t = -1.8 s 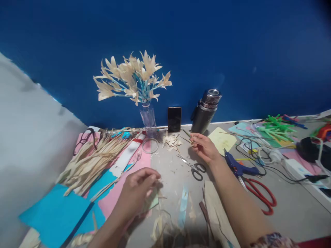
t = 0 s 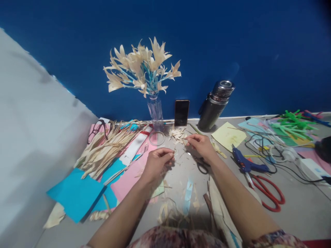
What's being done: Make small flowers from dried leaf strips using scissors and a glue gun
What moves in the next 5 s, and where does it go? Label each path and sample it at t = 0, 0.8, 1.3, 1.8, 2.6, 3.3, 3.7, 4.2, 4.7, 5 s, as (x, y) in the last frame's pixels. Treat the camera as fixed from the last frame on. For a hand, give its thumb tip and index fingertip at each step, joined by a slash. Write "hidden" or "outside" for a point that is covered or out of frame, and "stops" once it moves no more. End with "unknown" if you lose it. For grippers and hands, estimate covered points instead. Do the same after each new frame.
blue hot glue gun: (245, 163) (245, 163) (245, 163) (245, 163) (245, 163) (245, 163) (245, 163) (241, 156) (247, 155) (253, 154)
thin flower stem: (180, 146) (172, 152) (171, 155) (170, 154) (170, 161) (171, 152) (169, 159) (170, 154) (172, 156) (182, 166)
left hand: (175, 154)/(173, 153) (170, 152)/(169, 148) (171, 152)/(170, 152) (169, 152)/(167, 156) (170, 154)/(169, 156) (173, 153)/(171, 151) (170, 152)/(167, 155) (171, 153)/(168, 154) (174, 153)/(171, 154) (184, 158)/(179, 160)
right hand: (187, 139)/(186, 139) (175, 152)/(176, 157) (172, 154)/(173, 161) (173, 152)/(171, 152) (169, 163)/(174, 162) (169, 155)/(171, 161) (172, 157)/(173, 161) (236, 162)/(247, 160) (245, 161)/(245, 156) (250, 158)/(250, 157)

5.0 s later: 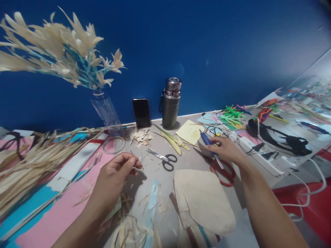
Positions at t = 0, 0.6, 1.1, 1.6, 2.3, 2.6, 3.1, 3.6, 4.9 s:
blue hot glue gun: (208, 142) (201, 149) (202, 158) stops
thin flower stem: (138, 168) (119, 163) (119, 162) (110, 164) (113, 165) (114, 164) hidden hidden hidden
small dried leaf petal: hidden hidden hidden hidden hidden (135, 134) (118, 160) (111, 161) (111, 159)
left hand: (138, 158)/(135, 163) (124, 165)/(122, 169) (122, 163)/(121, 167) (110, 164)/(113, 166) (113, 164)/(116, 166) (113, 163)/(116, 165) (119, 166)/(120, 164) (111, 165)/(111, 162) (107, 164)/(112, 164)
right hand: (206, 146)/(207, 145) (199, 153)/(205, 152) (180, 140)/(179, 144) (149, 136)/(148, 138) (143, 133)/(144, 135) (136, 133)/(139, 136) (121, 154)/(126, 155) (109, 166)/(119, 164) (110, 155)/(118, 154)

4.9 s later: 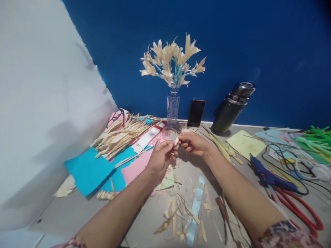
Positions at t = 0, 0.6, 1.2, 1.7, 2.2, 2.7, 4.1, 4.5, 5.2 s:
small dried leaf petal: (176, 141) (175, 146) (183, 133) (188, 133) hidden hidden hidden hidden hidden
small dried leaf petal: hidden hidden hidden hidden hidden (190, 133) (180, 148) (173, 141) (170, 140)
left hand: (175, 144)/(176, 145) (174, 148)/(170, 149) (171, 142)/(167, 144) (174, 145)/(171, 147) (175, 146)/(172, 148) (175, 146)/(172, 149) (178, 150)/(174, 148) (175, 146)/(172, 144) (172, 143)/(167, 141)
right hand: (177, 138)/(181, 140) (177, 145)/(179, 148) (185, 133)/(185, 135) (190, 136)/(189, 134) (195, 131)/(194, 133) (193, 134)/(192, 134) (181, 143)/(181, 147) (181, 142)/(183, 141) (171, 142)/(175, 141)

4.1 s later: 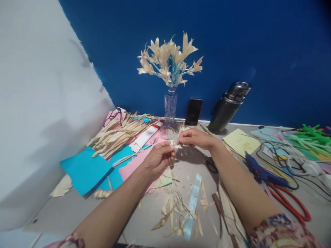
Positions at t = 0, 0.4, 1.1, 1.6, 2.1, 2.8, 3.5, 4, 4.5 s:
small dried leaf petal: (177, 146) (170, 140) (167, 138) (166, 139) (166, 136) (167, 134) (167, 135) (166, 134) (174, 141)
left hand: (176, 149)/(171, 146) (173, 145)/(170, 143) (169, 142)/(165, 140) (170, 142)/(164, 140) (170, 142)/(164, 138) (170, 139)/(167, 142) (170, 139)/(167, 143) (169, 140)/(167, 142) (179, 146)/(174, 148)
right hand: (178, 142)/(179, 145) (178, 140)/(180, 139) (168, 140)/(172, 140) (167, 140)/(172, 141) (166, 140)/(171, 141) (166, 140)/(169, 140) (167, 138)/(171, 139) (166, 137)/(170, 136) (217, 158)/(212, 159)

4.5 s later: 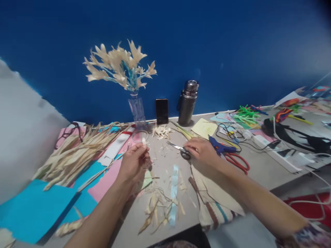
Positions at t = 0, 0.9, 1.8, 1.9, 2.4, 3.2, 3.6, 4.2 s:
blue hot glue gun: (219, 147) (217, 144) (225, 138) (223, 140) (221, 139) (221, 139) (216, 137) (217, 137)
small dried leaf petal: (144, 142) (179, 138) (200, 135) (196, 137) (196, 137) (197, 136) hidden hidden
left hand: (150, 145)/(146, 149) (181, 142)/(177, 143) (201, 135)/(198, 135) (197, 136)/(195, 137) (198, 133)/(199, 135) (196, 135)/(194, 136) (183, 141)/(184, 141) (192, 144)/(195, 146)
right hand: (185, 147)/(182, 149) (225, 147)/(219, 142) (226, 145)/(222, 142) (225, 145)/(221, 142) (222, 143)/(218, 140) (217, 145)/(215, 144) (213, 143)/(212, 144) (213, 145)/(210, 145)

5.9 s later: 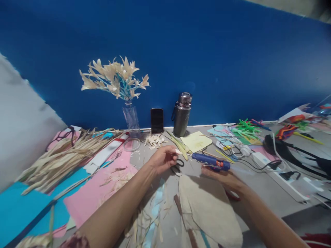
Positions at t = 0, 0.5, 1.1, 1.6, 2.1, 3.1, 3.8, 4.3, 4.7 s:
blue hot glue gun: (210, 161) (206, 161) (206, 162) (206, 162) (207, 158) (201, 159) stops
thin flower stem: hidden hidden hidden hidden hidden hidden hidden (160, 172) (144, 172)
small dried leaf petal: (178, 152) (179, 153) (179, 154) (180, 155) (179, 153) (132, 171) (144, 171) (147, 177) (145, 180)
left hand: (175, 153)/(173, 151) (177, 155)/(174, 155) (178, 156)/(175, 156) (178, 157)/(175, 157) (176, 156)/(173, 155) (129, 172)/(123, 172) (142, 173)/(139, 173) (146, 180)/(143, 179) (141, 183)/(142, 183)
right hand: (201, 170)/(201, 167) (197, 172)/(201, 169) (199, 172)/(200, 168) (198, 167)/(205, 170) (201, 165)/(208, 167) (181, 171)/(182, 174) (179, 176)/(180, 175) (165, 171)/(163, 172) (147, 171)/(145, 174)

